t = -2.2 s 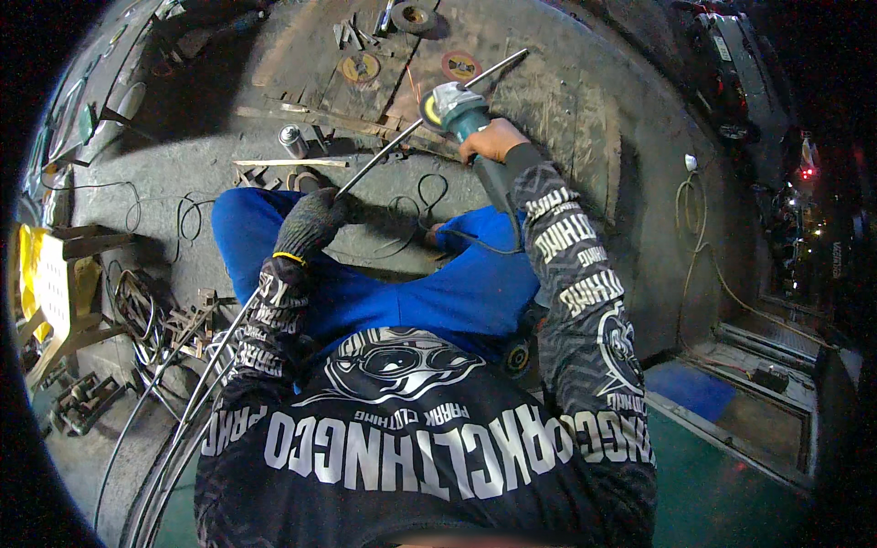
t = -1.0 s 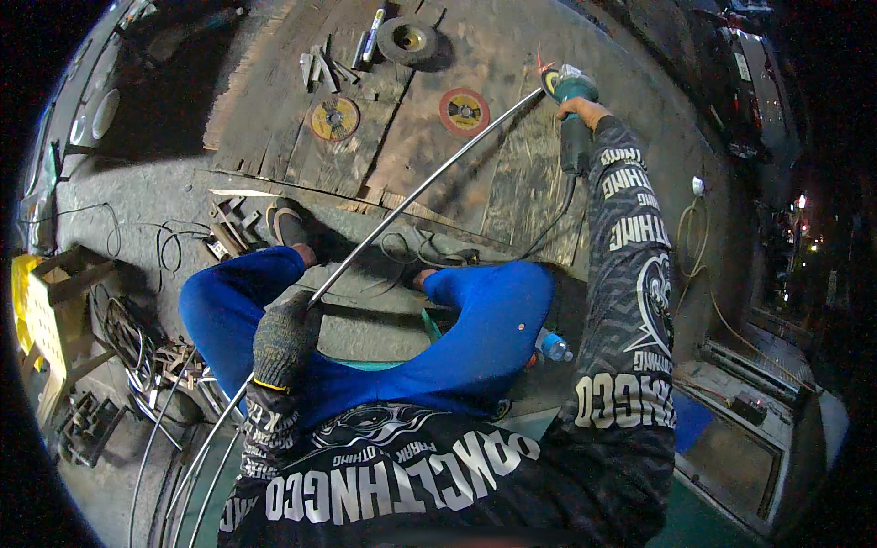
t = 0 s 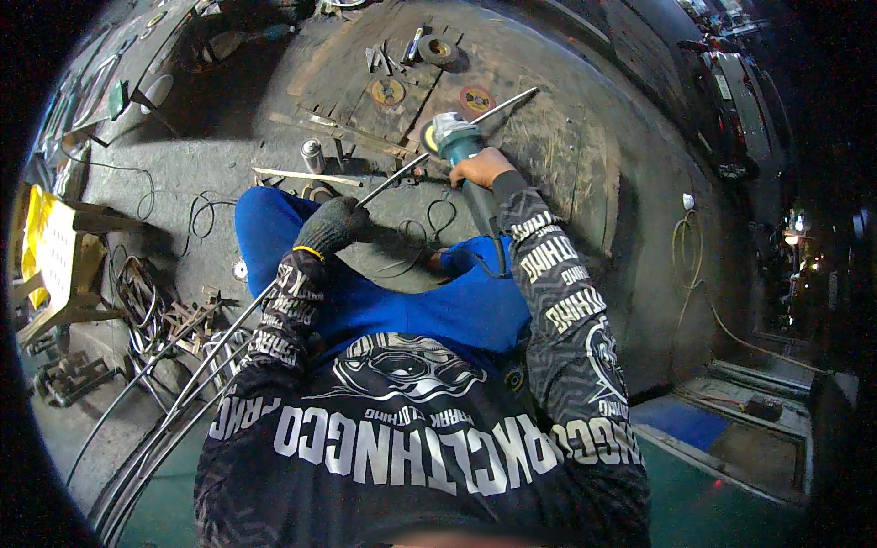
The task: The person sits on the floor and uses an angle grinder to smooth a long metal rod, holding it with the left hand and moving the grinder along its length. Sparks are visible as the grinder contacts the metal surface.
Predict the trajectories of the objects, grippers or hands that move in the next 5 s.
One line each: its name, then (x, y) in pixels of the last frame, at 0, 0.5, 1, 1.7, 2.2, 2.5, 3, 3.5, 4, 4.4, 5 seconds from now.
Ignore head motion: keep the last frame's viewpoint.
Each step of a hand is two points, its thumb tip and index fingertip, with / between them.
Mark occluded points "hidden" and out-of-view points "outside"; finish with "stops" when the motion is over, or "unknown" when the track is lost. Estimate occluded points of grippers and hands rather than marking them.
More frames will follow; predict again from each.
teal angle grinder: (463, 151) (436, 170) (481, 164) (540, 133) (566, 115) (563, 109) (537, 125) (477, 156) (460, 166) (515, 144) (564, 122)
long metal rod: (369, 197) (379, 199) (383, 204) (379, 215) (379, 217) (379, 218) (378, 211) (384, 198) (382, 196) (378, 209) (380, 218)
left hand: (366, 219)/(356, 220) (365, 231)/(362, 221) (370, 228)/(370, 223) (369, 232)/(365, 229) (370, 232)/(359, 240) (371, 233)/(362, 238) (369, 230)/(365, 229) (375, 225)/(366, 223) (368, 224)/(365, 219) (369, 228)/(365, 229) (369, 235)/(361, 241)
right hand: (450, 184)/(466, 177) (427, 205)/(438, 192) (472, 196)/(480, 186) (536, 150)/(530, 156) (561, 130)/(556, 132) (560, 122)/(554, 125) (530, 144)/(528, 146) (470, 183)/(488, 177) (455, 198)/(475, 184) (510, 172)/(506, 170) (562, 137)/(558, 141)

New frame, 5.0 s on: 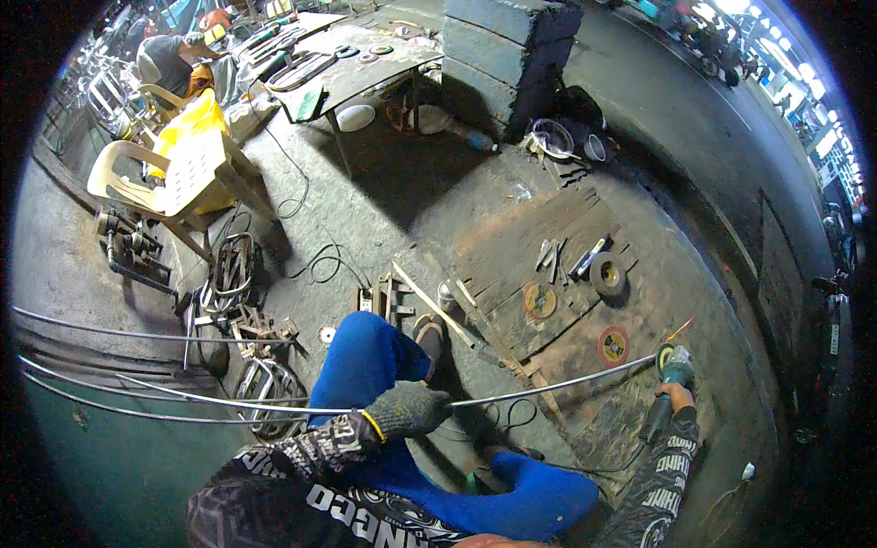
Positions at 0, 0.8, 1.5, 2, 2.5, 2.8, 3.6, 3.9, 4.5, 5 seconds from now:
teal angle grinder: (674, 377) (673, 358) (632, 369) (587, 378) (560, 385) (575, 392) (653, 366) (676, 358) (652, 365) (559, 380)
long metal rod: (463, 403) (455, 392) (465, 385) (476, 377) (478, 379) (476, 385) (466, 382) (460, 385) (458, 383) (469, 370)
left hand: (444, 411)/(435, 408) (441, 404)/(433, 396) (444, 405)/(443, 394) (457, 391)/(452, 382) (462, 390)/(455, 384) (459, 395)/(454, 389) (444, 391)/(439, 383) (441, 394)/(437, 386) (442, 393)/(440, 383) (448, 389)/(443, 379)
right hand: (664, 391)/(659, 393) (658, 371)/(652, 371) (613, 387)/(610, 385) (563, 402)/(567, 394) (533, 411)/(557, 404) (549, 418)/(563, 411) (630, 383)/(627, 380) (658, 368)/(651, 367) (628, 383)/(626, 381) (534, 404)/(557, 402)

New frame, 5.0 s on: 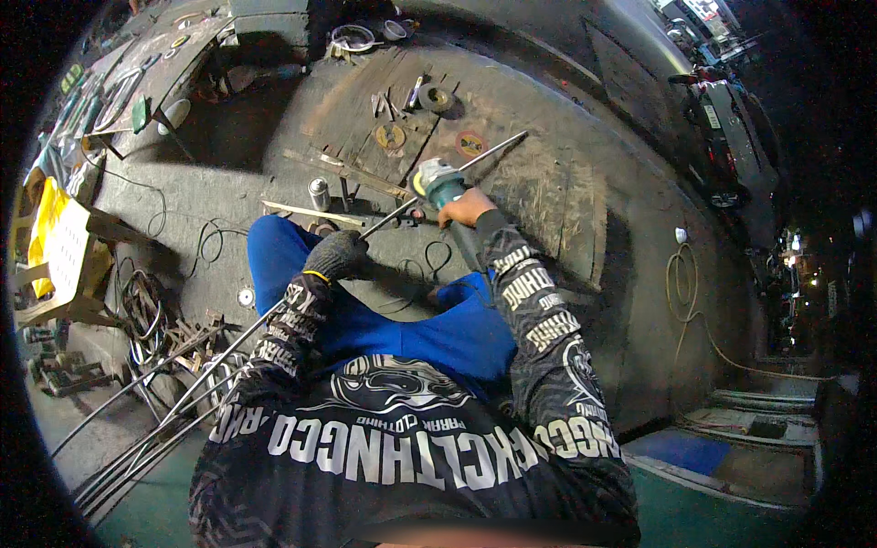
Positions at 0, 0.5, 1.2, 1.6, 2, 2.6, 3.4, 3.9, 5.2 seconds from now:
teal angle grinder: (448, 193) (432, 198) (513, 157) (548, 140) (544, 139) (481, 178) (440, 193) (496, 172) (539, 148)
right hand: (440, 221)/(459, 214) (422, 231)/(444, 220) (502, 182)/(503, 181) (540, 154)/(533, 156) (535, 152)/(530, 157) (472, 206)/(487, 202) (429, 220)/(453, 212) (484, 200)/(485, 195) (531, 163)/(526, 167)

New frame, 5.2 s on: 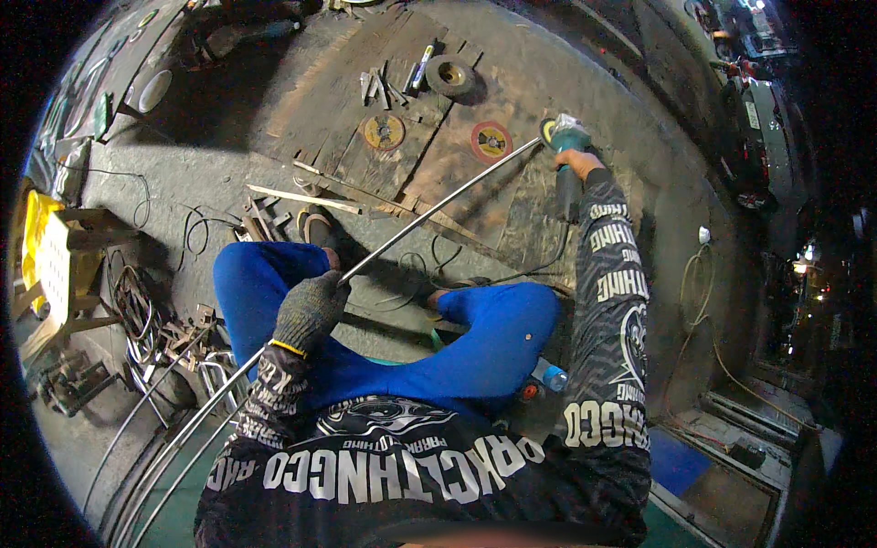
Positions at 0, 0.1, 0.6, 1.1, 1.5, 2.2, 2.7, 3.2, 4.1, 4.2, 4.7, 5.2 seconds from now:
teal angle grinder: (570, 147) (560, 153) (478, 200) (433, 223) (470, 199) (575, 146) (576, 144) (508, 183) (455, 214) (470, 207) (533, 173) (584, 146)
long metal rod: (355, 270) (354, 270) (363, 249) (367, 235) (362, 250) (358, 269) (352, 272) (356, 263) (361, 249) (360, 253) (358, 265) (354, 281)
left hand: (345, 287)/(338, 284) (346, 286)/(340, 283) (351, 277)/(345, 271) (348, 260)/(344, 256) (353, 281)/(345, 271) (344, 288)/(340, 283) (345, 288)/(342, 283) (350, 282)/(349, 275) (349, 274)/(344, 270) (348, 279)/(342, 276) (349, 284)/(345, 278) (345, 297)/(342, 289)
right hand: (559, 164)/(551, 167) (550, 174)/(543, 177) (464, 232)/(480, 225) (420, 262)/(450, 243) (450, 238)/(479, 226) (565, 163)/(557, 165) (563, 162)/(561, 161) (496, 214)/(497, 214) (441, 254)/(471, 241) (454, 250)/(479, 239) (514, 209)/(524, 204) (572, 158)/(572, 163)

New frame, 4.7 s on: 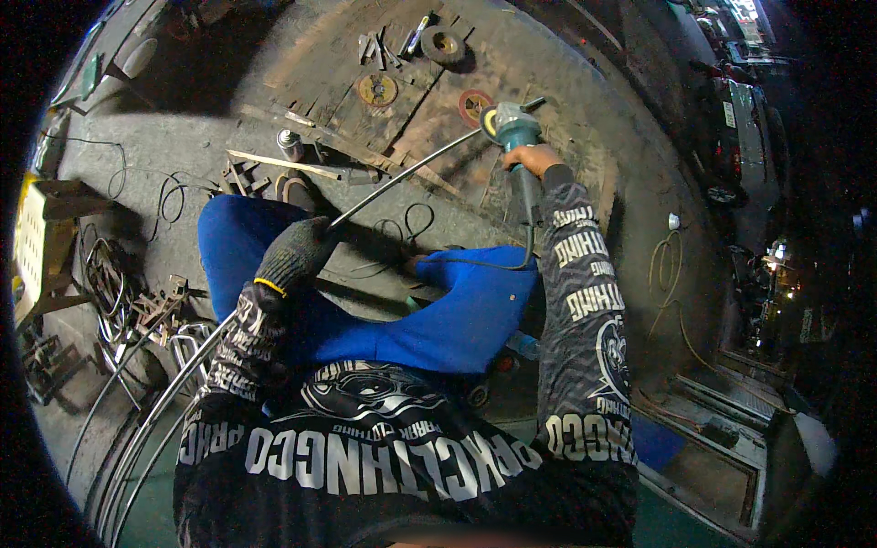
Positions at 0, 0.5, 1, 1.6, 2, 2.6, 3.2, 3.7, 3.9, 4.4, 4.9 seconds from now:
teal angle grinder: (518, 137) (566, 118) (558, 119) (469, 151) (413, 177) (418, 181) (467, 165) (532, 133) (552, 126) (564, 110) (507, 139)
long metal rod: (344, 216) (341, 232) (343, 227) (345, 207) (347, 197) (349, 196) (348, 201) (346, 212) (342, 219) (339, 222) (341, 215)
right hand: (499, 169)/(507, 167) (554, 129)/(554, 133) (547, 135)/(547, 137) (452, 186)/(459, 179) (402, 221)/(430, 197) (410, 226)/(431, 195) (454, 200)/(482, 181) (516, 165)/(519, 160) (538, 145)/(534, 147) (550, 126)/(545, 127) (493, 166)/(504, 158)

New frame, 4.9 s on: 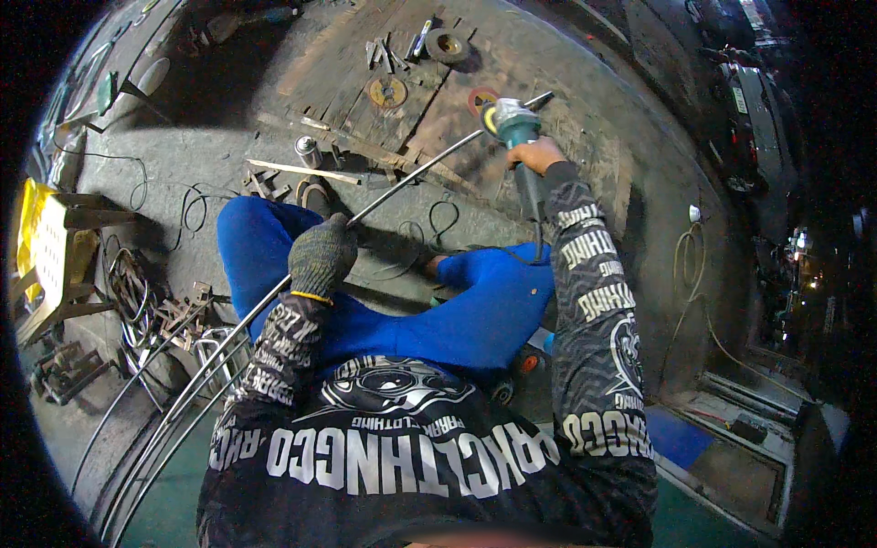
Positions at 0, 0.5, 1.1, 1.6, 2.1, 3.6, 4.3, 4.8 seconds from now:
teal angle grinder: (519, 134) (445, 164) (431, 174) (488, 148) (540, 125) (466, 156) (419, 175) (478, 156)
long metal rod: (360, 215) (362, 201) (359, 196) (358, 206) (356, 215) (349, 214) (360, 194) (360, 205)
right hand: (507, 162)/(518, 154) (435, 203)/(465, 180) (422, 219)/(452, 189) (474, 180)/(499, 172) (526, 151)/(523, 150) (454, 192)/(483, 174) (414, 220)/(441, 191) (463, 188)/(494, 178)

